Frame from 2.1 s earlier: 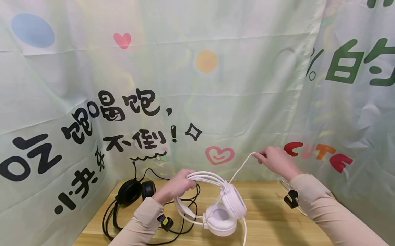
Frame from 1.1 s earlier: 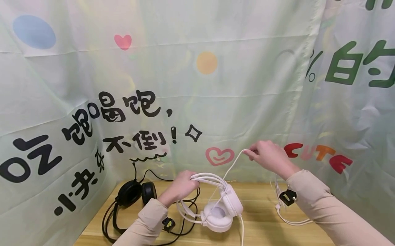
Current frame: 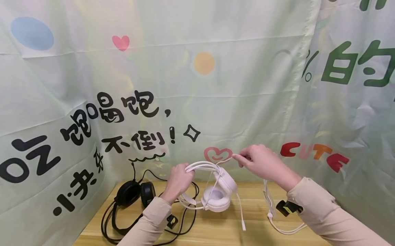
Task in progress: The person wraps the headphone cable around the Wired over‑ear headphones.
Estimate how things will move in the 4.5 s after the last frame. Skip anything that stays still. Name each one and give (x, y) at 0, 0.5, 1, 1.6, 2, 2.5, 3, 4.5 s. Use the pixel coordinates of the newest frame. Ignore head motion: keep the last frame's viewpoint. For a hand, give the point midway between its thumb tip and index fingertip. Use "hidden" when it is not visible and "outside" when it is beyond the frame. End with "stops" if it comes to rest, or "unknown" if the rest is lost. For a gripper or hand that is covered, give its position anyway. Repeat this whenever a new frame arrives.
white over-ear headphones: (213, 187) (211, 181) (210, 176) (209, 174) (207, 171) (207, 166) (207, 162) (203, 152)
white headphone cable: (229, 159) (229, 159) (229, 164) (220, 176) (220, 177) (221, 183) (225, 186) (233, 191)
left hand: (193, 175) (189, 171) (187, 169) (187, 170) (185, 170) (184, 168) (183, 167) (177, 165)
right hand: (241, 164) (241, 167) (239, 174) (227, 186) (226, 188) (227, 194) (231, 197) (241, 206)

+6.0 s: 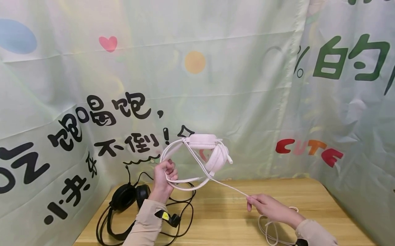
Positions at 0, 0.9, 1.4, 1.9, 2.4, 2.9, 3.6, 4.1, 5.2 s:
white over-ear headphones: (200, 157) (217, 176) (220, 183) (221, 190) (223, 198) (226, 200) (221, 198) (217, 189) (209, 173)
white headphone cable: (241, 193) (262, 219) (259, 210) (256, 201) (251, 179) (246, 173) (243, 161) (237, 156) (230, 156)
left hand: (173, 166) (183, 176) (189, 179) (191, 181) (194, 185) (197, 187) (200, 183) (198, 180) (193, 170)

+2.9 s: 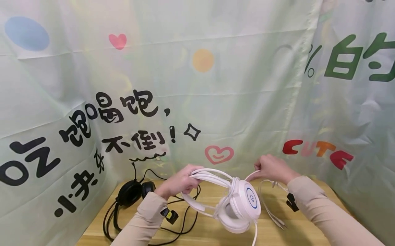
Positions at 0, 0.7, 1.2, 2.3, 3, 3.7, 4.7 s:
white over-ear headphones: (231, 200) (227, 198) (222, 188) (215, 172) (213, 169) (209, 165) (206, 159)
white headphone cable: (252, 174) (249, 161) (243, 156) (236, 156) (237, 156) (232, 163) (224, 173)
left hand: (203, 186) (206, 182) (204, 179) (199, 169) (195, 166) (186, 162) (179, 162)
right hand: (260, 178) (257, 163) (254, 158) (247, 162) (244, 166) (239, 173) (232, 187)

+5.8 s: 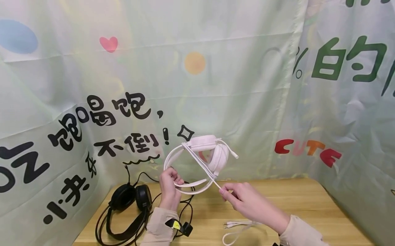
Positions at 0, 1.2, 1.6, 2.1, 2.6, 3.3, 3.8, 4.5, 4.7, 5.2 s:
white over-ear headphones: (201, 159) (199, 162) (196, 161) (200, 164) (209, 172) (218, 185) (223, 197) (224, 196) (221, 195) (213, 184)
white headphone cable: (217, 184) (227, 192) (233, 193) (238, 193) (236, 198) (210, 186) (217, 193) (239, 167) (236, 163) (232, 158)
left hand: (177, 174) (173, 182) (170, 179) (171, 179) (175, 181) (183, 186) (193, 188) (201, 185) (203, 184) (200, 177)
right hand: (225, 197) (239, 208) (247, 208) (252, 204) (253, 201) (250, 194) (248, 190) (248, 168) (247, 164) (247, 159)

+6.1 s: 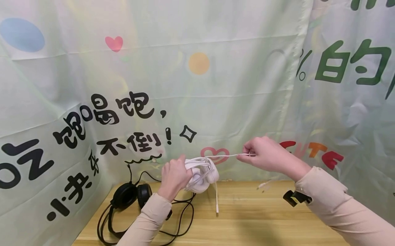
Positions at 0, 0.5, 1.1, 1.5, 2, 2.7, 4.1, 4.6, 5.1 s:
white over-ear headphones: (201, 174) (199, 169) (198, 165) (198, 163) (201, 158) (205, 151) (215, 167) (217, 183) (222, 201)
white headphone cable: (231, 155) (229, 156) (230, 158) (226, 166) (219, 172) (213, 176) (206, 171) (203, 183) (211, 198)
left hand: (188, 170) (184, 164) (179, 162) (174, 160) (176, 160) (179, 162) (184, 171) (185, 177) (191, 186)
right hand: (248, 161) (246, 163) (246, 167) (238, 178) (229, 187) (223, 193) (237, 202) (257, 202) (265, 195)

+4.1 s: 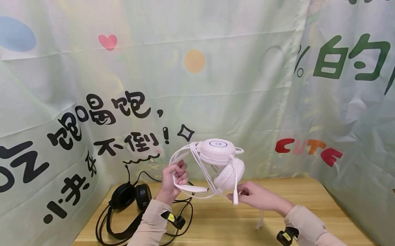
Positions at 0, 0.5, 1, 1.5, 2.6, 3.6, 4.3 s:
white over-ear headphones: (213, 166) (215, 183) (221, 201) (233, 215) (237, 219) (235, 223) (234, 218)
white headphone cable: (204, 171) (202, 183) (209, 198) (225, 209) (231, 215) (233, 221) (232, 218)
left hand: (182, 171) (183, 177) (189, 186) (201, 194) (208, 198) (208, 199) (212, 194)
right hand: (236, 202) (256, 201) (264, 194) (261, 187) (236, 188) (235, 197) (228, 194)

